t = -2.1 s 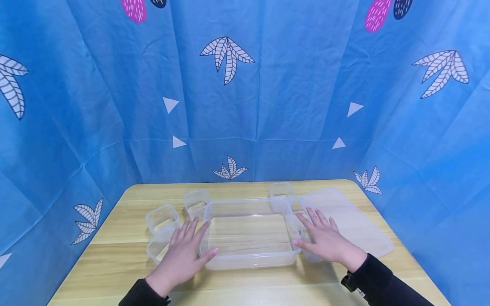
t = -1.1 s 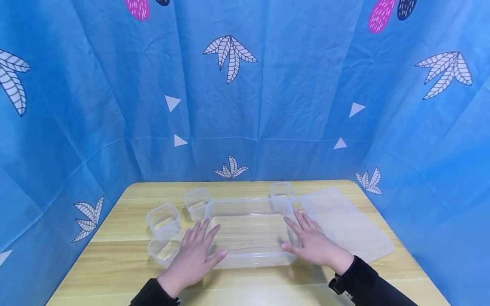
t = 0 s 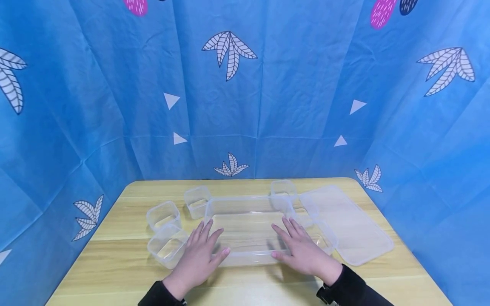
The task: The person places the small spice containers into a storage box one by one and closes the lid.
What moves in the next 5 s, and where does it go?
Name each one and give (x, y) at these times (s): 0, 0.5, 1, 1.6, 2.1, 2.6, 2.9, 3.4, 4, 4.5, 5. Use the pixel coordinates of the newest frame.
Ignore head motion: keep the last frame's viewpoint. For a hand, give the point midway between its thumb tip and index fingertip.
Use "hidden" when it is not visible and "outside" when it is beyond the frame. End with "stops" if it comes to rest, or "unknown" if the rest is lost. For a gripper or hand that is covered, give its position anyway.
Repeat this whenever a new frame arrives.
left hand: (219, 239) (220, 241) (220, 245) (220, 247) (219, 244) (211, 237) (205, 232) (189, 227) (178, 237) (177, 244) (176, 252)
right hand: (267, 239) (267, 239) (268, 243) (269, 253) (271, 257) stops

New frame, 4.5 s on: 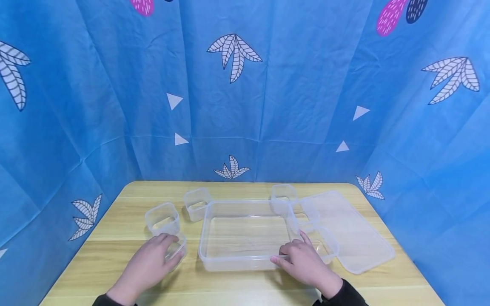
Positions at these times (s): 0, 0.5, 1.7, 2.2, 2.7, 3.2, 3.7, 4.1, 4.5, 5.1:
small clear square container: (169, 249) (169, 249) (169, 248) (169, 247) (168, 238) (174, 226) (183, 217) (191, 210) (200, 204) (208, 203)
left hand: (176, 247) (174, 255) (173, 262) (167, 258) (166, 249) (173, 239) (183, 227) (192, 220) (197, 213) (206, 212)

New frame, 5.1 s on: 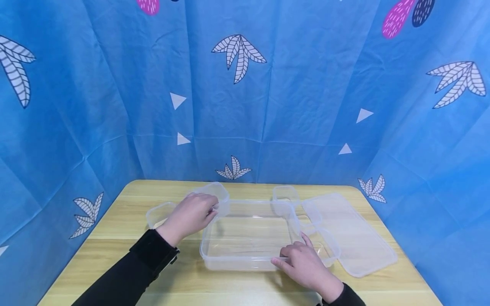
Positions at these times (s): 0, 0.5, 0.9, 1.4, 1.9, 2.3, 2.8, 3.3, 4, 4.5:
small clear square container: (211, 203) (215, 203) (219, 204) (222, 210) (224, 217) stops
left hand: (208, 213) (212, 212) (215, 214) (218, 218) (217, 223) (217, 226) (213, 228) stops

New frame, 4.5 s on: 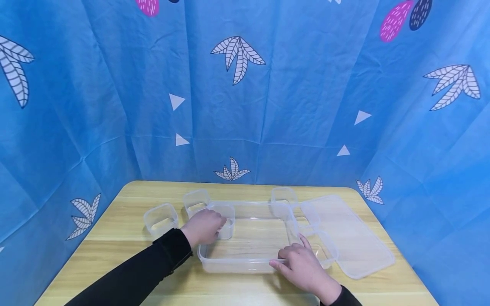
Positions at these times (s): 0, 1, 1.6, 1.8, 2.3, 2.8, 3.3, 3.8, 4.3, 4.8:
left hand: (211, 230) (201, 222) (187, 223) (182, 223) (168, 225) (163, 225) (163, 227) (162, 229) (162, 229) (161, 225)

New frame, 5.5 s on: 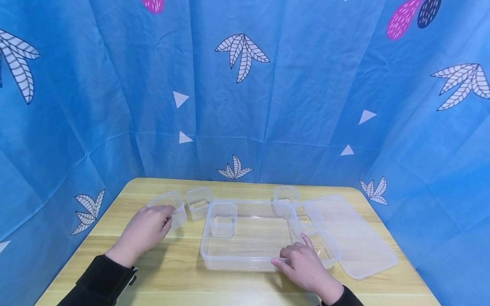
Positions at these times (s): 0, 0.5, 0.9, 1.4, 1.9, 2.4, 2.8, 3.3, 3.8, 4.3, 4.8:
small clear square container: (168, 212) (174, 208) (182, 205) (195, 204) (211, 203) (225, 206) (238, 206) (246, 207) (252, 212) (255, 219) (255, 223)
left hand: (167, 216) (174, 212) (181, 210) (195, 210) (210, 212) (224, 214) (237, 212) (245, 213) (250, 217) (253, 223) (254, 224)

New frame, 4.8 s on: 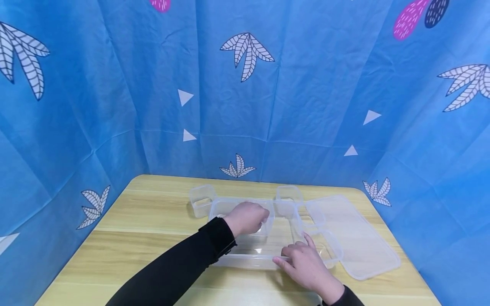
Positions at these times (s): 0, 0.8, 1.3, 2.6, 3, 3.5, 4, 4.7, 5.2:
left hand: (256, 222) (252, 229) (250, 227) (254, 219) (247, 211) (229, 203) (212, 198) (201, 201) (203, 205)

